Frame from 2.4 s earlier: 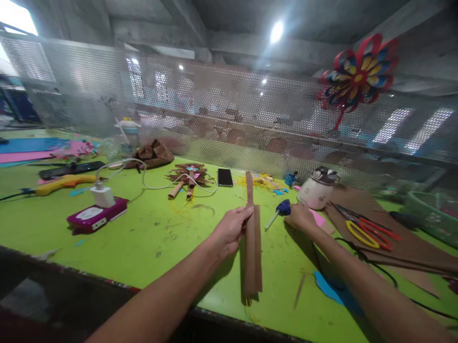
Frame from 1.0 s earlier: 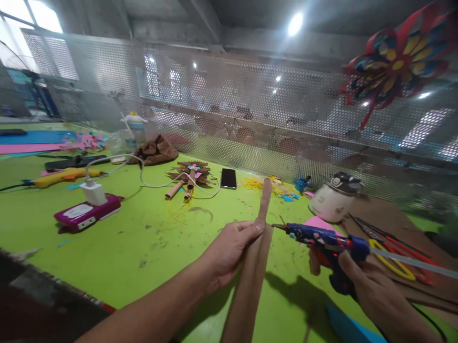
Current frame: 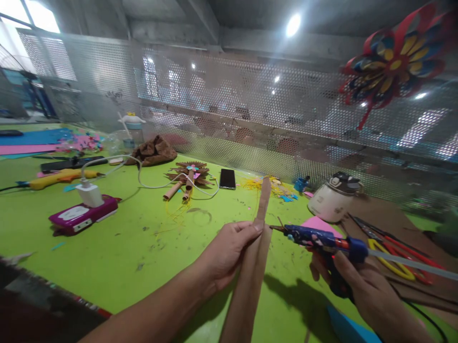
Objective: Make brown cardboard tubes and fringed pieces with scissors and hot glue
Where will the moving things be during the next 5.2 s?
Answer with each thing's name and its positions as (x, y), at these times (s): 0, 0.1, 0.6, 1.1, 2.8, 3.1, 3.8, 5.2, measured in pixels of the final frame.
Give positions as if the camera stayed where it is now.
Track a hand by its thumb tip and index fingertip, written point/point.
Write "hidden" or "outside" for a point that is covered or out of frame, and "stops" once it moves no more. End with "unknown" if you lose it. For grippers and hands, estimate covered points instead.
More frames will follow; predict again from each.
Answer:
right hand: (330, 253)/(323, 281) (328, 255)/(322, 283) (330, 258)/(330, 288) (330, 255)/(330, 283) (338, 254)/(328, 282) unknown

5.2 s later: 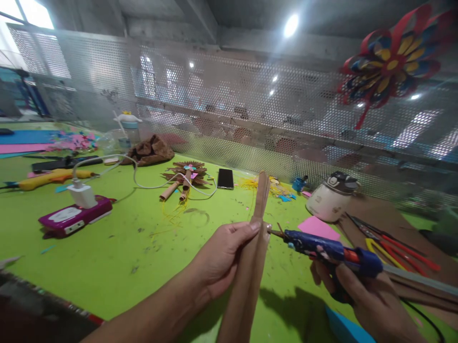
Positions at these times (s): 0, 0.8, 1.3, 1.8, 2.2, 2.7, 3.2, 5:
right hand: (331, 265)/(330, 286) (325, 267)/(308, 270) (324, 267)/(313, 275) (324, 270)/(316, 283) (325, 267)/(317, 280) (326, 264)/(317, 277) (326, 265)/(313, 272) unknown

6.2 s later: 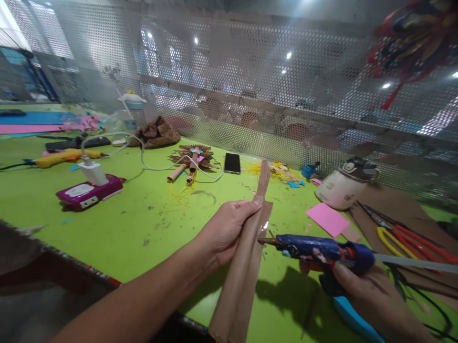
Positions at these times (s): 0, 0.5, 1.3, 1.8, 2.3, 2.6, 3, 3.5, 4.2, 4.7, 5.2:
rolled brown cardboard tube: (250, 246) (250, 242) (248, 244) (250, 247) (248, 243) (247, 238) (247, 239) (247, 236) (244, 228) stops
blue hot glue gun: (326, 252) (328, 253) (330, 266) (329, 248) (324, 273) (326, 273) (327, 260) (326, 274) (324, 281) (325, 278) (325, 271)
left hand: (266, 201)/(268, 212) (262, 198)/(264, 210) (258, 203)/(262, 214) (263, 207)/(263, 220) (257, 206)/(260, 215) (255, 203)/(260, 211) (256, 202)/(260, 211) (254, 202)/(260, 209) (250, 197)/(254, 203) stops
right hand: (328, 262)/(308, 261) (329, 264)/(311, 265) (328, 275)/(315, 273) (326, 259)/(313, 260) (326, 283)/(311, 281) (330, 287)/(311, 283) (327, 274)/(309, 272) (329, 288)/(314, 280) (330, 293)/(312, 286) (329, 290)/(314, 293) (331, 285)/(317, 291)

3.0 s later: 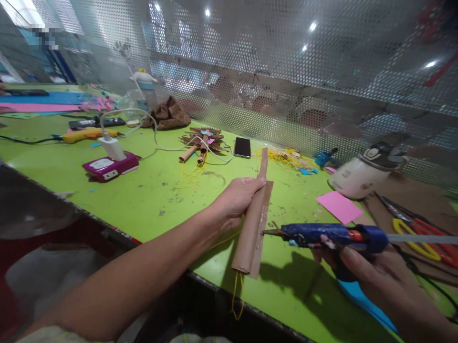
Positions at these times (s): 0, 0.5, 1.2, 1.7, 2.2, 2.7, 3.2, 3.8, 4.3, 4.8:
rolled brown cardboard tube: (255, 214) (254, 212) (252, 205) (251, 205) (252, 207) (251, 205) (255, 213) (252, 206) (248, 200) (246, 196)
blue hot glue gun: (335, 238) (333, 249) (330, 254) (331, 251) (332, 246) (337, 249) (327, 228) (323, 233) (324, 241) (328, 247)
left hand: (265, 181)/(269, 190) (263, 181)/(269, 188) (260, 176)/(264, 182) (259, 176)/(262, 182) (261, 177)/(264, 183) (260, 177)/(262, 182) (266, 181)/(269, 189) (259, 177)/(266, 184) (253, 168)/(258, 176) (249, 164)/(254, 173)
right hand: (333, 250)/(314, 248) (334, 260)/(319, 254) (335, 263)/(317, 258) (335, 261)/(318, 264) (337, 257)/(322, 263) (340, 259)/(325, 262) (327, 238)/(315, 251) (328, 244)/(309, 253) (330, 250)/(312, 265) (334, 255)/(320, 262)

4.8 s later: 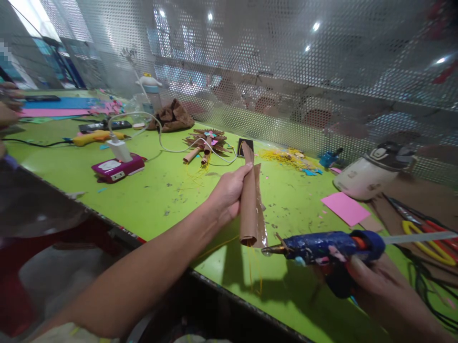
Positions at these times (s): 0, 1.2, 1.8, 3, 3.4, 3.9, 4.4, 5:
rolled brown cardboard tube: (250, 196) (256, 209) (266, 220) (269, 216) (268, 217) (268, 214) (266, 215) (265, 217)
blue hot glue gun: (333, 249) (342, 241) (348, 218) hidden (353, 228) (359, 218) (354, 221) (364, 218)
left hand: (252, 165)/(257, 173) (263, 175)/(269, 184) (278, 179)/(282, 191) (282, 176)/(290, 194) (283, 175)/(290, 194) (285, 176)/(289, 193) (290, 182)/(286, 196) (288, 180)/(286, 194)
right hand: (340, 257)/(325, 264) (343, 251)/(320, 243) (348, 227)/(324, 233) unknown

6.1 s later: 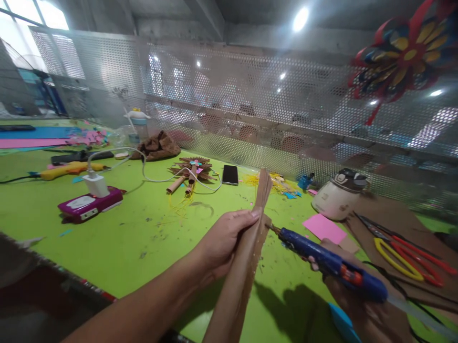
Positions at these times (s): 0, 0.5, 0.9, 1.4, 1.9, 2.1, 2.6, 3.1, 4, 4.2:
rolled brown cardboard tube: (247, 255) (246, 256) (243, 254) (241, 227) (245, 222) (249, 223) (259, 226) (238, 256) (230, 258) (226, 283)
blue hot glue gun: (331, 263) (338, 263) (318, 247) (302, 234) (293, 239) (297, 240) stops
left hand: (261, 212)/(268, 225) (261, 211)/(267, 222) (257, 208)/(260, 220) (242, 195)/(244, 201) (247, 197)/(248, 199) (252, 201)/(252, 202) (265, 210)/(262, 210) (238, 232)/(237, 233) (234, 251)/(235, 261) (222, 277)/(219, 292)
right hand: (326, 275)/(311, 259) (341, 271)/(318, 260) unknown

